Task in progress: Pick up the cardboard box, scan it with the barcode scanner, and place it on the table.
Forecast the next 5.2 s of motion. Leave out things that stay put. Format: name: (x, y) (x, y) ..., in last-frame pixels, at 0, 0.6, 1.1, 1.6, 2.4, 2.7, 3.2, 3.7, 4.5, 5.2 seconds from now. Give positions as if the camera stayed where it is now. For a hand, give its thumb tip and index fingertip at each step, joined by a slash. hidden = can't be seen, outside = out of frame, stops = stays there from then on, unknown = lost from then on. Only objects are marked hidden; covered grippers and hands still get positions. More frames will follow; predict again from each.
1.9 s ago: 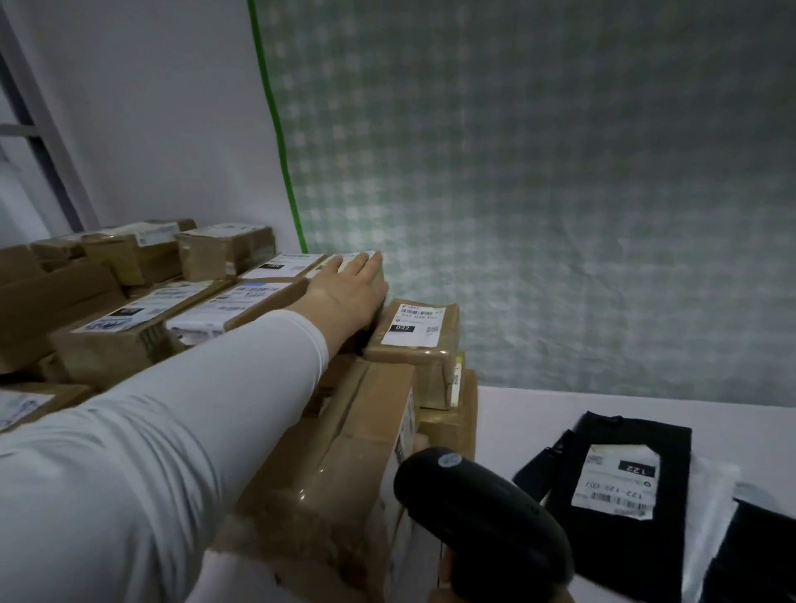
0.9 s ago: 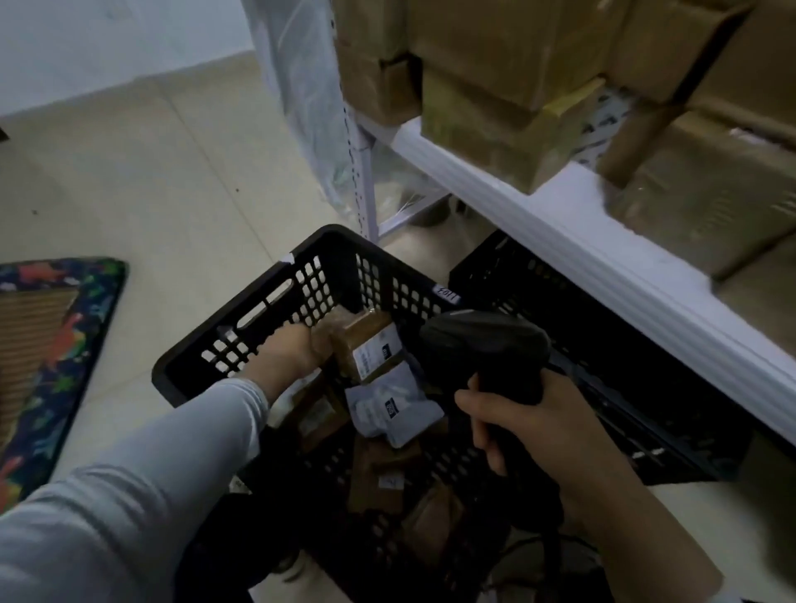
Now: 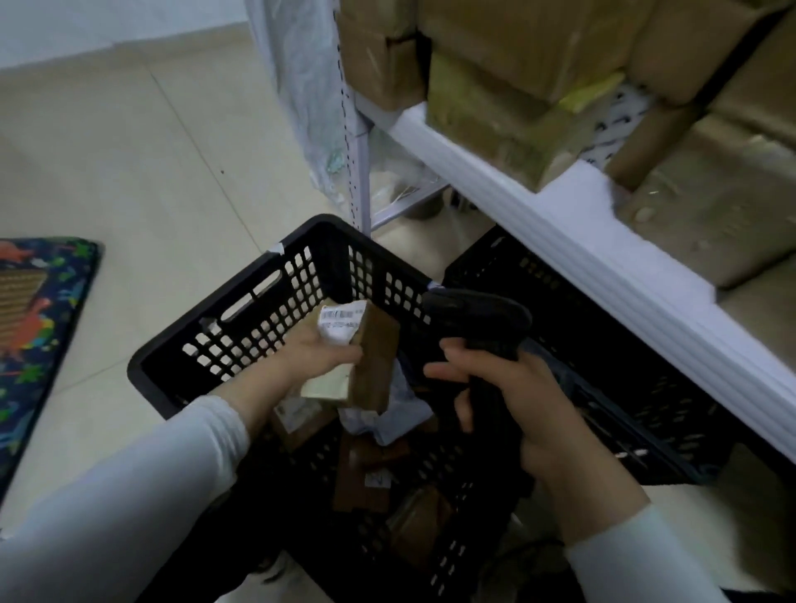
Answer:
black handheld barcode scanner: (488, 361) (741, 511) outside outside hidden hidden hidden (655, 432) (464, 338) (477, 454)
cardboard box with white and cream 070 label: (351, 354) (621, 549) (530, 393) (557, 390) hidden hidden hidden hidden hidden hidden
patterned cardboard box with 158 label: (357, 344) (357, 344) (357, 344) (357, 344) (357, 344) (357, 344) (357, 344) (357, 344) (365, 344) (322, 346)
left hand: (359, 354)/(348, 344) (509, 475)/(453, 359) (476, 371)/(452, 315) (493, 369)/(460, 304) unknown
right hand: (442, 351)/(438, 353) (651, 485)/(624, 442) outside outside unknown

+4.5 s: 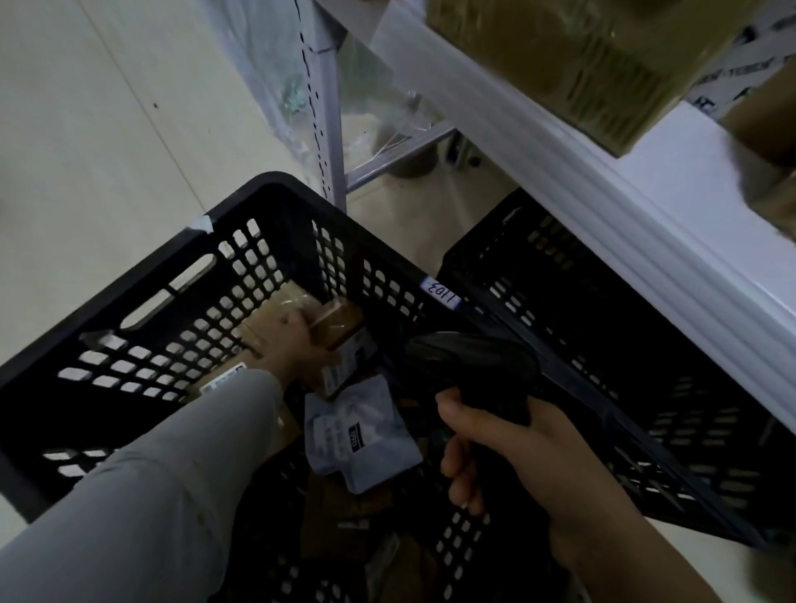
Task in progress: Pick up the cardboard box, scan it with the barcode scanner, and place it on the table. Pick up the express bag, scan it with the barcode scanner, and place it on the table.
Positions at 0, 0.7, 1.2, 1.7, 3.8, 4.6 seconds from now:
black handheld barcode scanner: (485, 398) hidden hidden hidden (561, 499) hidden
patterned cardboard box with 158 label: (338, 343) (207, 507) outside hidden hidden hidden
grey express bag with 060 label: (358, 435) (358, 435) (358, 435) (358, 435) (354, 427) (267, 377)
left hand: (337, 358)/(302, 319) (164, 506)/(179, 356) unknown

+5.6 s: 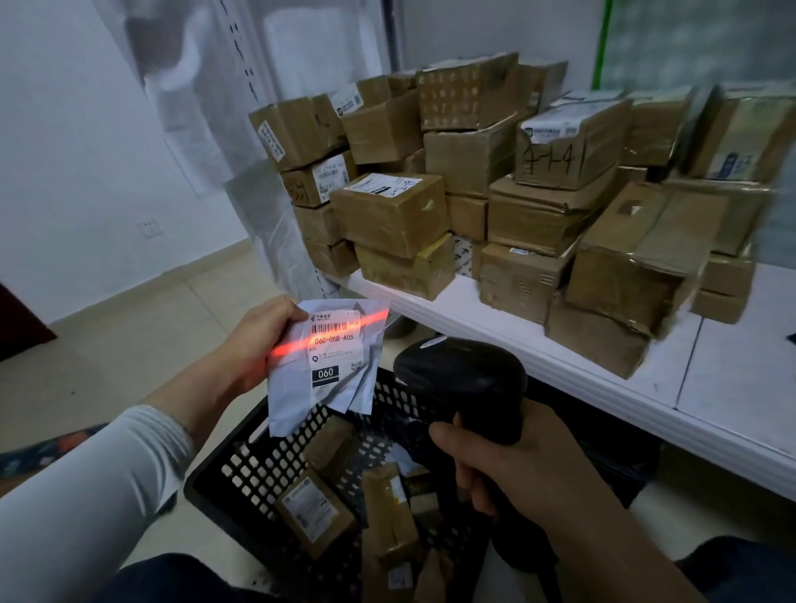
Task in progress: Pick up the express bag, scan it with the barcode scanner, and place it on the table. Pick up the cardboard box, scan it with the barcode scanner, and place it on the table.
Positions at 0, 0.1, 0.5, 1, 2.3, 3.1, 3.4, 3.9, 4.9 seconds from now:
black handheld barcode scanner: (475, 404) (484, 400) (537, 407) (573, 406) outside (719, 477) (524, 467) (463, 436) (472, 427)
grey express bag with 060 label: (326, 361) (330, 355) (349, 333) (362, 315) outside outside stops
long taped cardboard box: (391, 512) (391, 512) (391, 512) (391, 512) (391, 512) (391, 512) (391, 512) (387, 492) (359, 387)
left hand: (303, 318)/(307, 315) (309, 311)/(313, 311) (326, 284)/(330, 284) (334, 261)/(337, 266) outside (606, 440)/(637, 450) (390, 467)/(408, 472) (421, 508)/(386, 517) (337, 446)/(370, 422)
right hand: (431, 427)/(454, 442) (439, 423)/(462, 447) (477, 420)/(510, 479) (510, 415)/(534, 477) outside (668, 487)/(669, 495) (496, 488)/(508, 499) (444, 457)/(457, 459) (440, 461)/(451, 455)

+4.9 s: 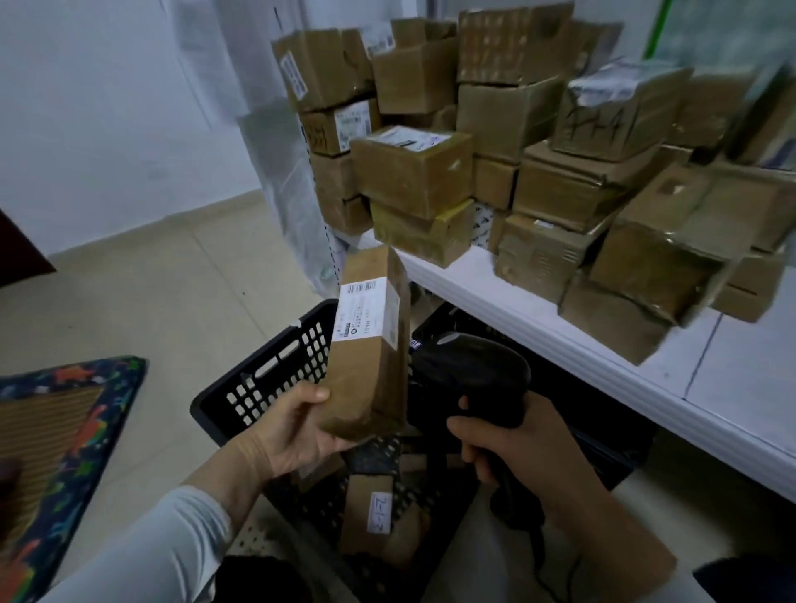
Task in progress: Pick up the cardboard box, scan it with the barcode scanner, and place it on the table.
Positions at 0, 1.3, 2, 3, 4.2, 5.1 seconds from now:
black handheld barcode scanner: (483, 392) (506, 406) (626, 360) (667, 384) (399, 366) (467, 407)
long taped cardboard box: (368, 342) (384, 311) (442, 267) (705, 168) stops
flat cardboard box with large white label: (309, 445) (309, 445) (309, 445) (309, 445) (306, 439) (379, 359)
left hand: (342, 397)/(375, 379) (332, 407)/(309, 307) (409, 365)/(362, 255) (594, 180)/(568, 158) (351, 447)/(299, 468) (329, 422)/(339, 301)
right hand: (447, 422)/(458, 418) (479, 435)/(504, 438) (568, 383)/(583, 395) (613, 403)/(609, 399) (383, 379)/(388, 382) (447, 435)/(468, 433)

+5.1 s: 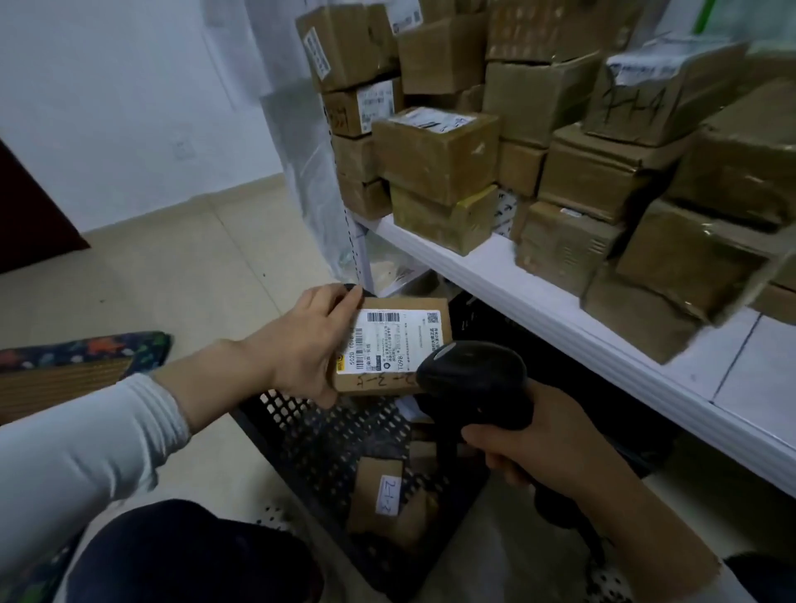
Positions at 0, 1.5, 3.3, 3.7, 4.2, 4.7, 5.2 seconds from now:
black handheld barcode scanner: (479, 398) (507, 390) hidden (539, 331) (441, 364) (395, 356) (417, 350)
flat cardboard box with large white label: (392, 344) (401, 332) (709, 5) (697, 14) stops
small tan cardboard box with 220 label: (350, 380) (350, 380) (350, 380) (350, 380) (350, 380) (356, 373) (359, 356)
left hand: (340, 404)/(354, 285) (335, 350)/(417, 240) outside (554, 27)/(559, 44) (354, 373)/(350, 378) (365, 393)/(332, 375) (354, 362)/(357, 369)
right hand: (457, 425)/(479, 424) (496, 429)/(519, 403) unknown

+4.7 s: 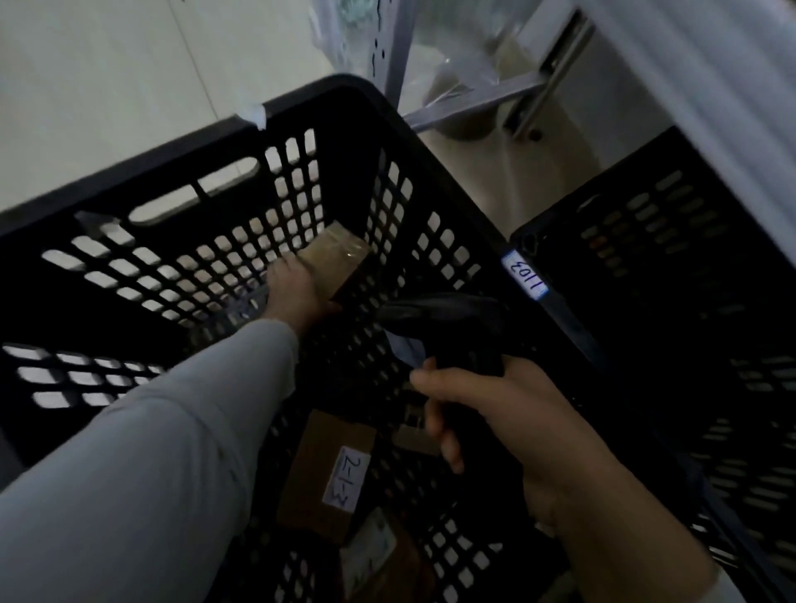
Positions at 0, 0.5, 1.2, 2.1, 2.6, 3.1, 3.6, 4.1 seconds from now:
black handheld barcode scanner: (458, 354) (573, 427) hidden hidden hidden hidden hidden hidden
small tan cardboard box with 220 label: (330, 260) (347, 267) hidden hidden hidden hidden hidden hidden
left hand: (339, 307)/(285, 257) (335, 287)/(337, 301) unknown
right hand: (405, 375)/(414, 385) (500, 450)/(510, 462) unknown

